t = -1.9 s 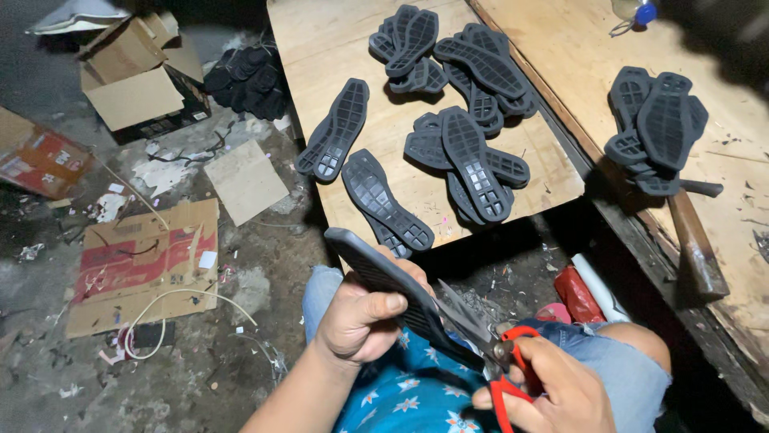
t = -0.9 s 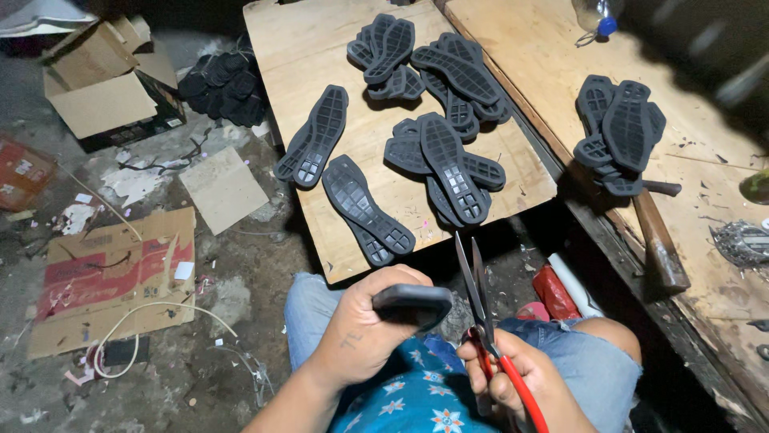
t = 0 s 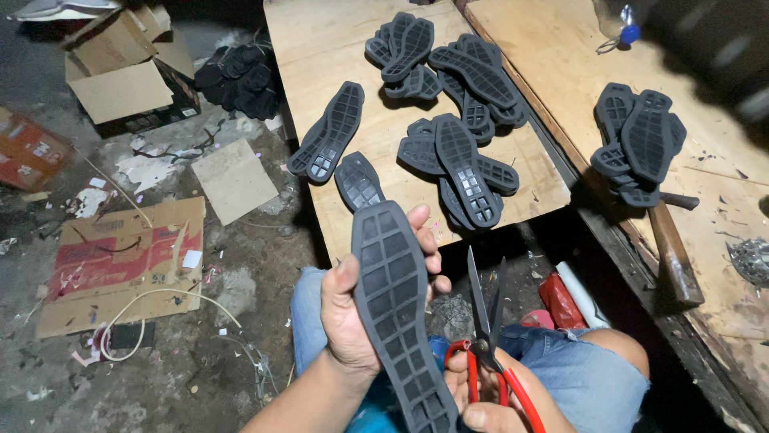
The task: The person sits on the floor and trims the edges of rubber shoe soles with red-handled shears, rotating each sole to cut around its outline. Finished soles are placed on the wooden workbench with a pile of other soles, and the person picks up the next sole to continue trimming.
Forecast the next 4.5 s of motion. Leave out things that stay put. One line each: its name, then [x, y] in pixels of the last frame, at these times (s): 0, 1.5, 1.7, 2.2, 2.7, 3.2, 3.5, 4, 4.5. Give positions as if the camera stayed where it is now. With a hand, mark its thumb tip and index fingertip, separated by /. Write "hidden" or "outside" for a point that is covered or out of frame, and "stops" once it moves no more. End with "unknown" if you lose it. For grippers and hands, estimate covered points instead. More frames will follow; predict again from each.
red-handled shears: [485, 349] [487, 327] [489, 326] [496, 322] [514, 319] [539, 317] [543, 324] [538, 323] [558, 304]
black rubber shoe sole: [399, 319] [418, 328] [419, 331] [425, 328] [431, 324] [408, 349] [398, 352] [398, 355] [486, 338]
left hand: [344, 255]/[421, 211] [383, 299]/[430, 259] [383, 297]/[431, 259] [394, 299]/[442, 259] [399, 291]/[437, 234] [398, 278]/[460, 266] [397, 281]/[458, 276] [409, 285]/[457, 311] [485, 395]/[477, 307]
right hand: [476, 407]/[454, 357] [476, 372]/[509, 334] [480, 372]/[511, 333] [486, 366]/[517, 331] [507, 357]/[528, 329] [549, 362]/[579, 314] [556, 365]/[586, 321] [553, 363]/[581, 321] [513, 355]/[511, 329]

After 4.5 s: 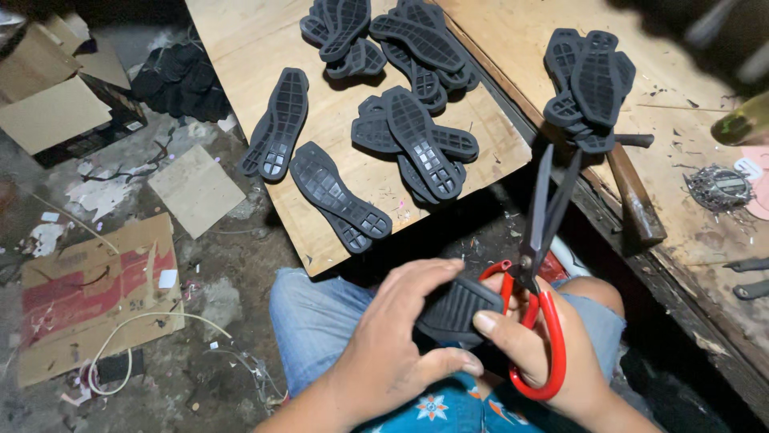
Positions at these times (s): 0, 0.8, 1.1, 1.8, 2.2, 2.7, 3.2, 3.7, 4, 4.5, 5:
red-handled shears: [527, 265] [489, 318] [487, 325] [482, 324] [483, 326] [482, 326] [480, 325] [484, 324] [476, 333] [467, 335] [467, 334]
black rubber shoe sole: [459, 313] [321, 251] [313, 253] [325, 262] [325, 264] [329, 265] [328, 262] [340, 254] [332, 251] [340, 261] [338, 257]
left hand: [462, 371]/[442, 286] [326, 262]/[321, 232] [335, 269]/[333, 245] [344, 278]/[343, 253] [352, 289]/[350, 258] [366, 293]/[365, 264] [372, 298]/[370, 272] [365, 301]/[357, 234] [324, 258]/[333, 236] [339, 273]/[345, 250] [344, 272]/[350, 251]
right hand: [489, 323]/[486, 297] [482, 376]/[500, 314] [486, 377]/[501, 320] [482, 372]/[498, 324] [483, 377]/[501, 329] [483, 378]/[502, 332] [486, 378]/[501, 332] [490, 375]/[500, 328] [476, 392]/[477, 348] [461, 385]/[479, 332] [462, 383]/[484, 341]

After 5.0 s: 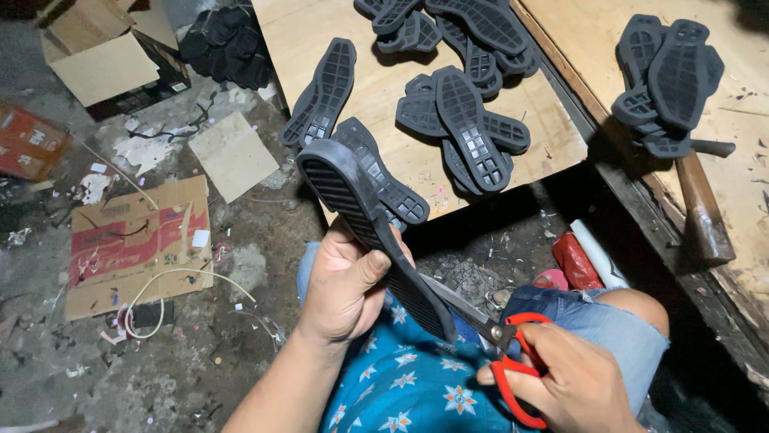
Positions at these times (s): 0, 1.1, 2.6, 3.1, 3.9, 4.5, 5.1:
red-handled shears: [497, 333] [491, 345] [486, 349] [486, 346] [506, 319] [502, 353] [500, 355]
black rubber shoe sole: [379, 241] [395, 226] [378, 229] [380, 224] [402, 261] [432, 286] [435, 287]
left hand: [383, 257]/[390, 235] [418, 259]/[377, 186] [387, 247]/[366, 201] [388, 242]/[372, 201] [393, 257]/[396, 219] [431, 279]/[426, 238] [431, 282]/[429, 245]
right hand: [486, 382]/[514, 343] [508, 400]/[474, 363] [494, 401]/[473, 364] [485, 395]/[473, 363] [510, 360]/[485, 334] [504, 389]/[480, 355] [499, 389]/[486, 367]

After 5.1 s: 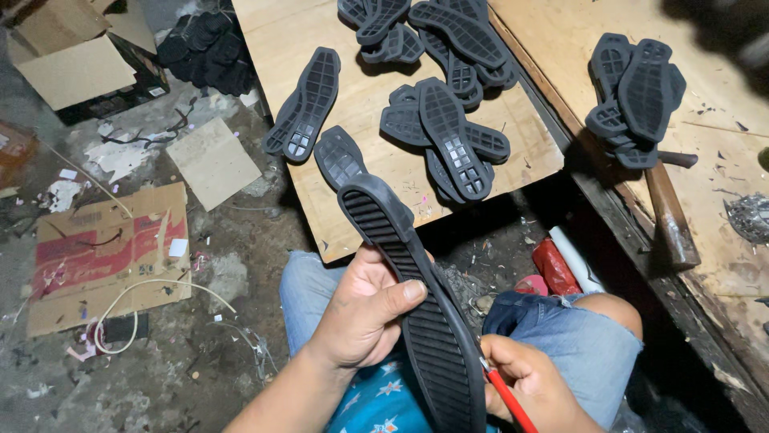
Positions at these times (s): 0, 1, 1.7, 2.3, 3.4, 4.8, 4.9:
red-handled shears: [484, 361] [498, 319] [493, 319] [492, 324] [537, 325] [503, 314] [516, 308]
black rubber shoe sole: [421, 295] [366, 278] [372, 300] [369, 346] [386, 307] [443, 320] [443, 316]
left hand: [417, 289]/[414, 253] [342, 233]/[407, 217] [348, 235]/[429, 222] [345, 292]/[424, 322] [338, 282]/[337, 250] [404, 286]/[394, 242] [414, 291]/[408, 249]
right hand: [484, 395]/[470, 373] [505, 357]/[479, 344] [489, 351]/[476, 342] [489, 359]/[479, 350] [517, 362]/[518, 336] [493, 357]/[527, 316] [496, 347]/[531, 308]

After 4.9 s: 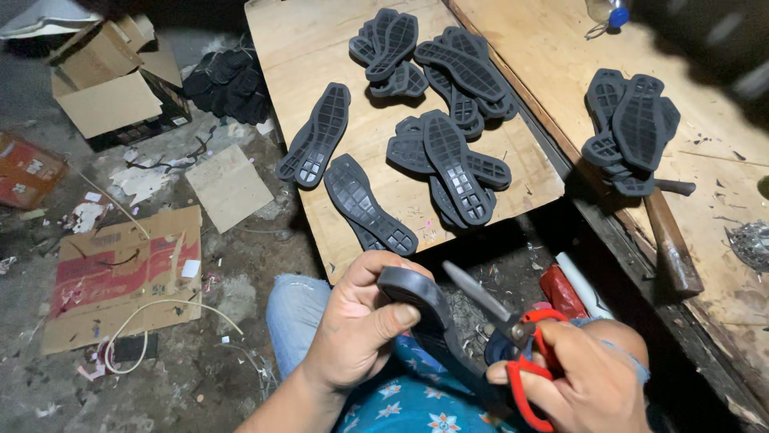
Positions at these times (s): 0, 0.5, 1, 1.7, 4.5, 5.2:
red-handled shears: [518, 332] [498, 338] [537, 336] [580, 324] [562, 292] [510, 317]
black rubber shoe sole: [442, 337] [409, 278] [454, 322] [366, 218] [321, 141] [321, 141]
black rubber shoe sole: [368, 208] [368, 208] [368, 208] [368, 208] [359, 278] [389, 276]
left hand: [414, 311]/[409, 271] [418, 284]/[409, 264] [452, 324]/[461, 290] [377, 253]/[377, 224] [344, 263]/[368, 248] [380, 277]/[387, 241]
right hand: [497, 371]/[532, 333] [505, 385]/[477, 356] [493, 369]/[501, 330] [570, 342]/[597, 338] [561, 310]/[587, 299] [494, 368]/[485, 321]

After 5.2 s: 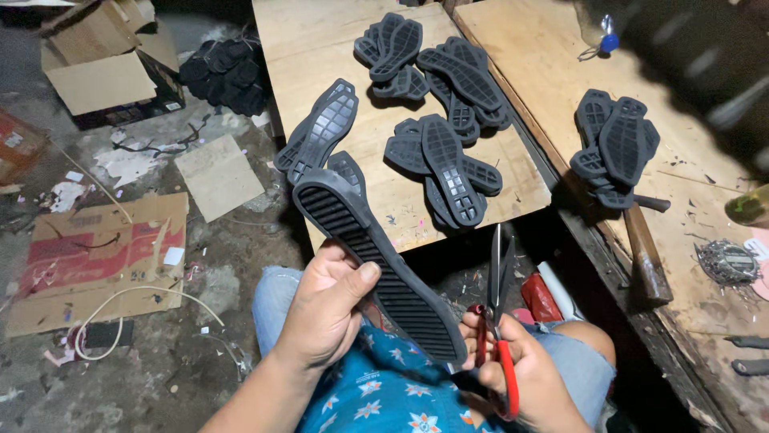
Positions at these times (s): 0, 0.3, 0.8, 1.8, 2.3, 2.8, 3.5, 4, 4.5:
red-handled shears: [494, 315] [484, 330] [482, 351] [471, 367] [473, 361] [472, 355] [465, 363] [461, 371] [465, 375]
black rubber shoe sole: [382, 267] [387, 259] [372, 263] [381, 272] [380, 286] [386, 295] [396, 309] [402, 301] [398, 299]
left hand: [375, 265]/[384, 233] [393, 277]/[393, 237] [382, 283]/[389, 257] [388, 292]/[397, 267] [391, 297]/[399, 273] [397, 302]/[406, 282] [406, 309]/[416, 281] [398, 293]/[407, 265] [401, 294]/[410, 273]
right hand: [476, 363]/[470, 319] [468, 375]/[463, 330] [480, 403]/[496, 352] [480, 408]/[478, 366] [467, 411]/[476, 358] [467, 404]/[478, 356] [465, 400]/[464, 367] [472, 423]/[449, 392] [469, 420]/[450, 384]

